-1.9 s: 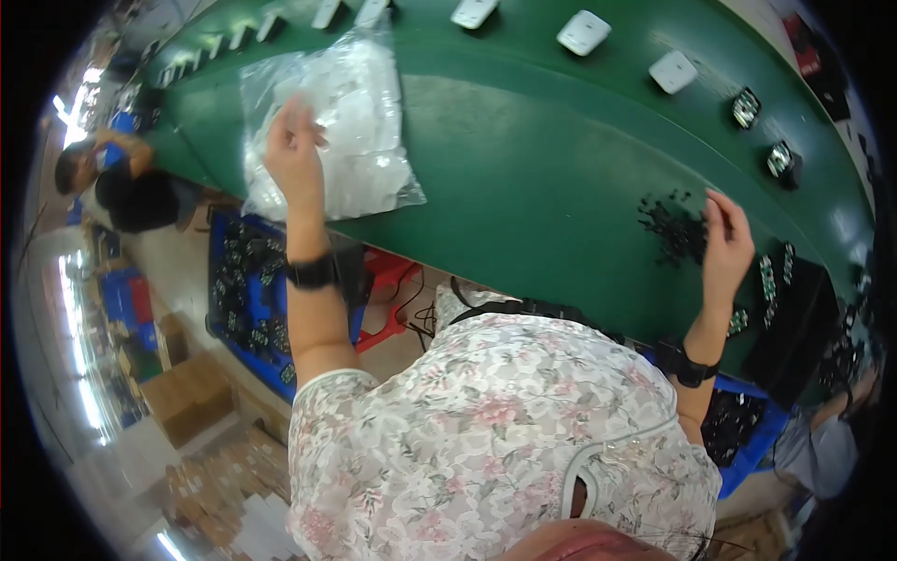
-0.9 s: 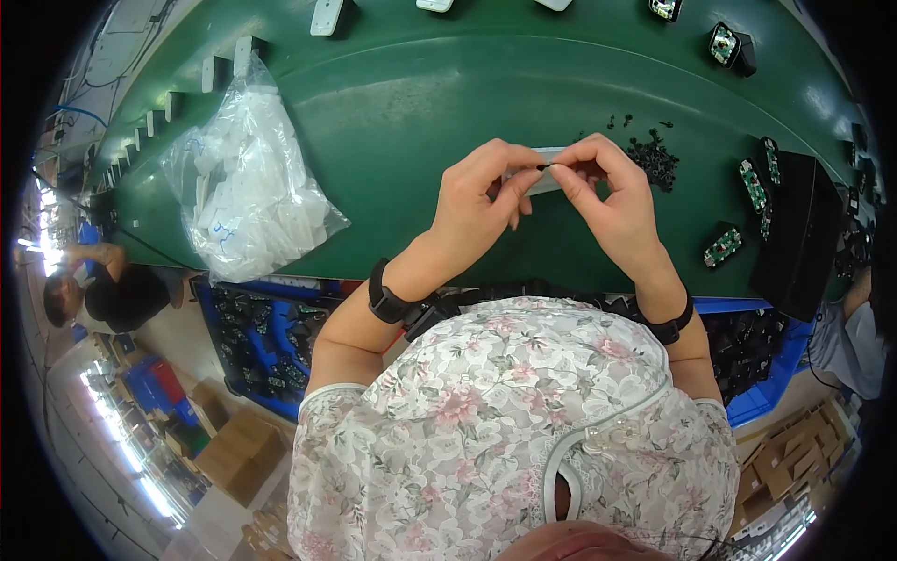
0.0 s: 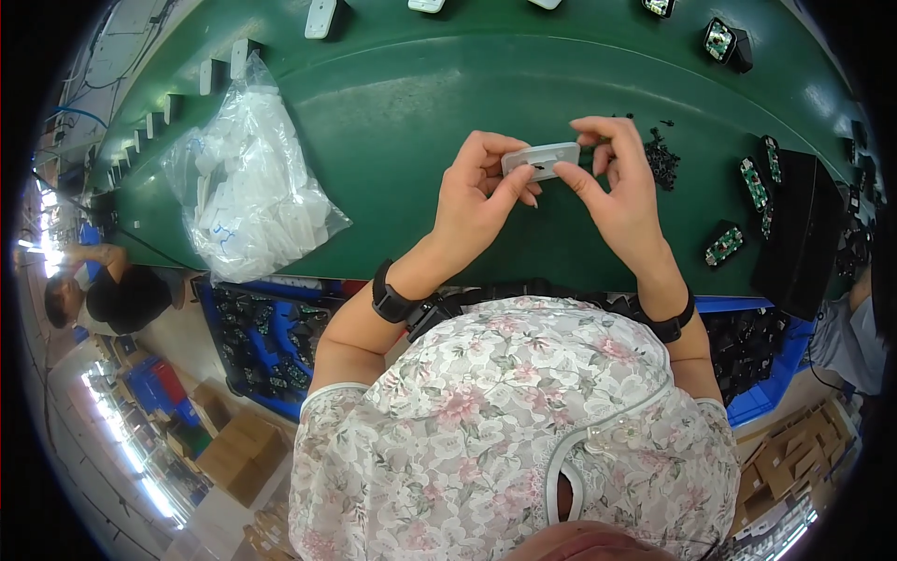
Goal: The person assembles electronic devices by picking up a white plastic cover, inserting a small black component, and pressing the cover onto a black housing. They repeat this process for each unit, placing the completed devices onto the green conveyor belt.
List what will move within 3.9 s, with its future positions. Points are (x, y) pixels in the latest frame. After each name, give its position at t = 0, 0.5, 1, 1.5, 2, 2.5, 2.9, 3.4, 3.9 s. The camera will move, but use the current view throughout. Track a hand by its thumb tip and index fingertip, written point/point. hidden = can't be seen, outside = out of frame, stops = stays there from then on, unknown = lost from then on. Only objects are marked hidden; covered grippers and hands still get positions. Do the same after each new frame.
white plastic cover: (541, 160) (551, 156) (500, 112) (526, 113) (522, 128) (520, 104) (518, 84) outside (441, 2)
black housing with circuit board: (656, 6) (656, 6) outside (686, 71) (523, 111) (517, 112) (529, 72) (468, 12) (447, 21)
small black pin: (538, 167) (537, 159) (492, 107) (530, 111) hidden hidden hidden hidden hidden
left hand: (527, 166)/(521, 150) (523, 158)/(523, 140) (487, 90)/(473, 63) (502, 131)/(506, 85) (478, 122)/(496, 79) (474, 137)/(510, 105) (504, 93)/(493, 62) (444, 5)/(436, 11) (434, 12)/(413, 21)
right hand: (563, 159)/(578, 149) (544, 170)/(562, 161) outside (686, 78)/(691, 44) (552, 119)/(548, 81) (547, 131)/(531, 97) (560, 80)/(548, 52) (634, 113)/(621, 89) (633, 125)/(633, 106)

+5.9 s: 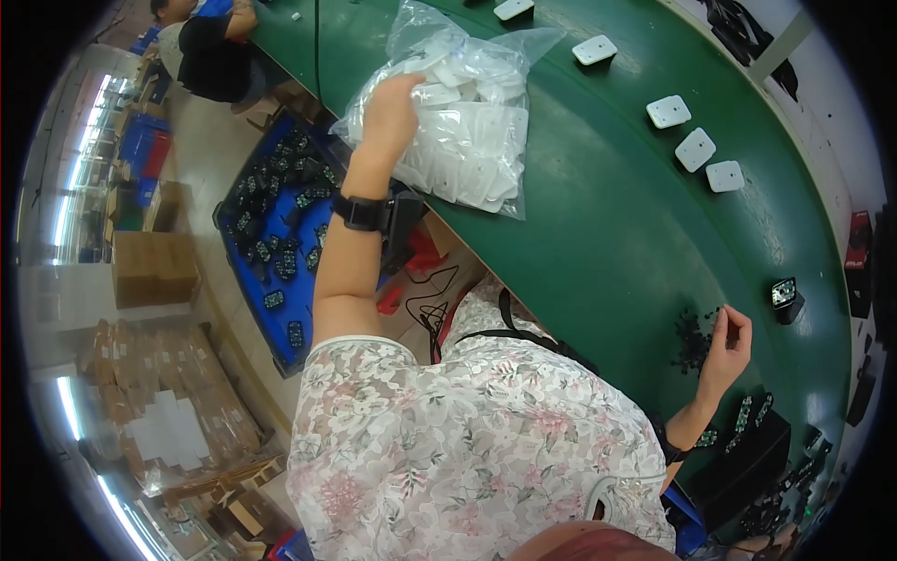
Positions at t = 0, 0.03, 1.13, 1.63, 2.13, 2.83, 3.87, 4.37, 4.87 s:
white plastic cover: hidden hidden (631, 223) (679, 296) (679, 285) (678, 297) (686, 247) (690, 256) (702, 223)
black housing with circuit board: (783, 293) (783, 293) (783, 293) (783, 293) (783, 293) (783, 293) (769, 258) (720, 269) (703, 263)
small black pin: hidden hidden (681, 289) (678, 292) (671, 283) (673, 295) (685, 243) hidden hidden
clear bag of white covers: (451, 123) (451, 122) (507, 126) stops
left hand: (408, 95)/(421, 78) (411, 96)/(423, 81) (622, 213)/(622, 187) (673, 292)/(679, 288) (665, 285)/(673, 277) (673, 290)/(671, 284) (668, 264)/(693, 229) (665, 236)/(696, 224) (652, 241)/(689, 244)
right hand: (722, 312)/(724, 308) (722, 311)/(723, 308) (690, 299)/(691, 291) (686, 300)/(686, 298) (676, 296)/(678, 298) (678, 303)/(692, 297) (769, 261)/(780, 254) (711, 287)/(731, 260) (690, 279)/(705, 252)

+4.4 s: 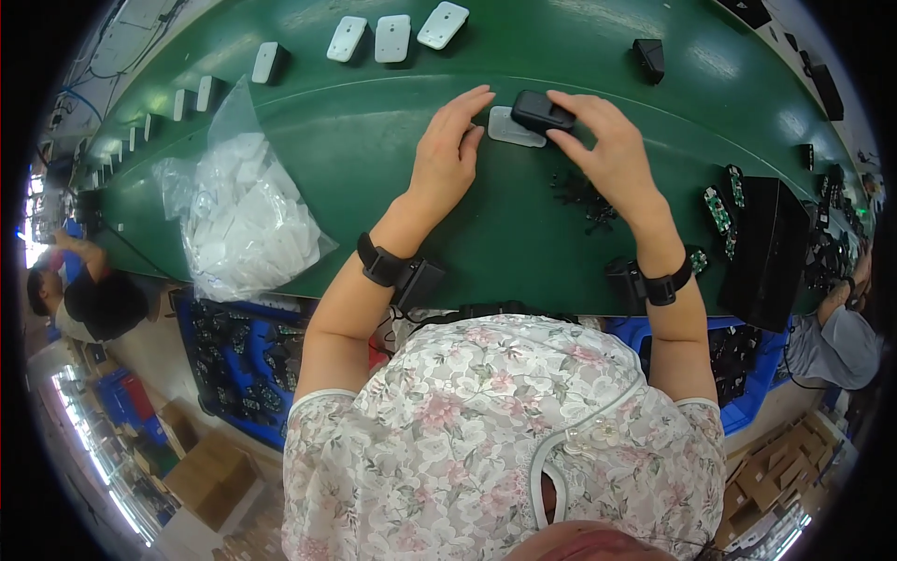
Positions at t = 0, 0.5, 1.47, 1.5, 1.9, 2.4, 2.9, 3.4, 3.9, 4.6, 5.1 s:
white plastic cover: (516, 126) (504, 85) (485, 26) (493, 29) (487, 22) stops
white plastic cover: hidden hidden hidden hidden hidden hidden hidden hidden (526, 171) (536, 162) (531, 225)
black housing with circuit board: (541, 114) (522, 125) (497, 41) (504, 44) (496, 39) stops
small black pin: hidden hidden hidden hidden hidden hidden hidden (585, 149) (542, 164) (563, 140) (548, 147)
left hand: (478, 132)/(490, 96) (471, 147)/(504, 116) (486, 30)/(484, 40) (486, 30)/(482, 37) (404, 40)/(392, 28) (238, 225)/(213, 226) (241, 217)/(225, 209) (199, 220)/(185, 225) (515, 173)/(518, 151) (522, 163)/(520, 136) (533, 184)/(535, 197)
right hand: (562, 132)/(558, 91) (538, 144)/(527, 108) (608, 163)/(616, 154) (606, 163)/(614, 156) (616, 150)/(622, 149) (607, 141)/(611, 146) (599, 147)/(602, 152) (593, 150)/(592, 147) (561, 156)/(555, 159) (573, 150)/(576, 148) (557, 158)/(560, 154)

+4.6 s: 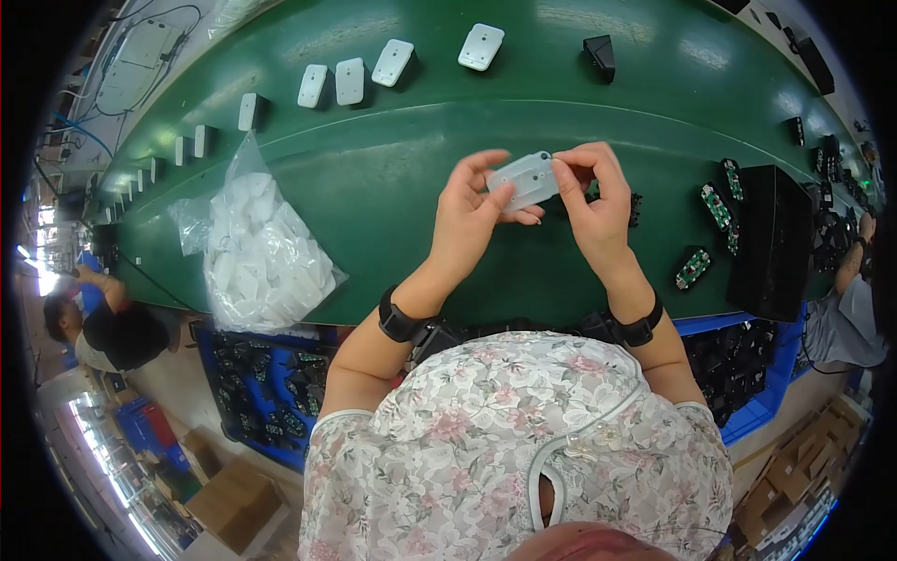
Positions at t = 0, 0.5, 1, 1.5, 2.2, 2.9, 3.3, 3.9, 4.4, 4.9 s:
white plastic cover: (524, 181) (526, 243) (521, 203) (521, 179) (515, 178) (518, 197) (519, 194) (473, 155) (497, 159) (493, 160)
black housing with circuit board: (600, 58) (600, 58) (600, 58) (600, 58) (600, 58) (600, 58) (600, 58) (585, 54) (616, 101) (506, 150)
small black pin: (547, 157) (533, 166) (518, 185) (518, 186) (510, 188) (511, 197) (510, 193) (506, 172) (502, 157) hidden
left hand: (510, 184)/(507, 158) (523, 203)/(528, 215) (507, 189)/(516, 174) (506, 189)/(503, 169) (506, 193)/(499, 192) (505, 199)/(501, 197) (497, 195)/(501, 188) (475, 143)/(460, 119) (482, 174)/(489, 141) (461, 168)/(469, 131)
right hand: (557, 166)/(560, 163) (543, 175)/(545, 171) (530, 184)/(530, 188) (532, 185)/(541, 185) (523, 192)/(530, 192) (522, 204)/(530, 187) (522, 203)/(533, 190) (579, 39)/(583, 24) (637, 109)/(622, 71) (534, 157)/(513, 123)

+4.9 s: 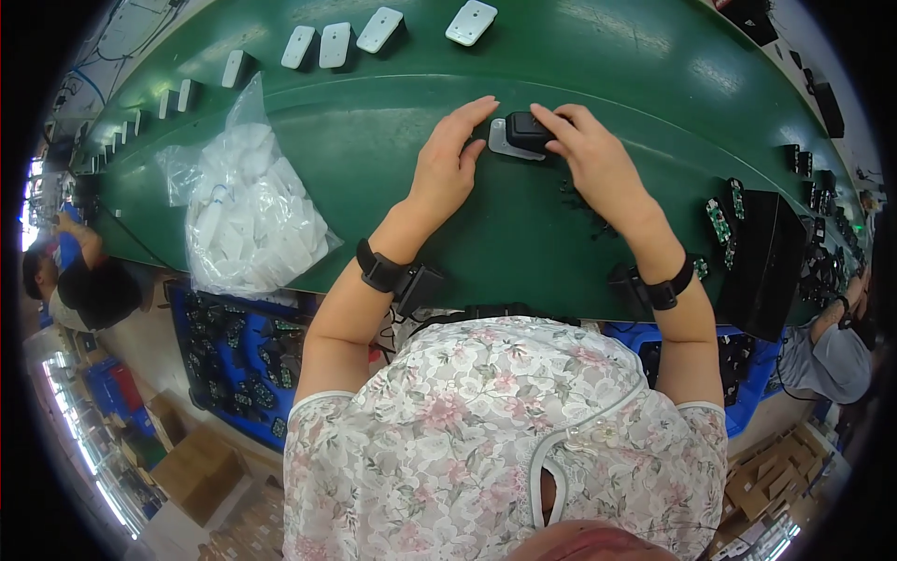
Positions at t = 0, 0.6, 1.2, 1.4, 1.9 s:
white plastic cover: (513, 140) (530, 101) (543, 69) (563, 31) (567, 33)
black housing with circuit board: (530, 132) (514, 134) (530, 63) (557, 50) (562, 53)
left hand: (478, 143)/(494, 107) (473, 156)/(503, 125) (525, 72)/(515, 59) (554, 30)/(540, 31) (532, 128)/(510, 99)
right hand: (555, 144)/(540, 107) (532, 152)/(515, 119) (646, 119)/(653, 94) (664, 202)/(673, 179) (631, 194)/(636, 190)

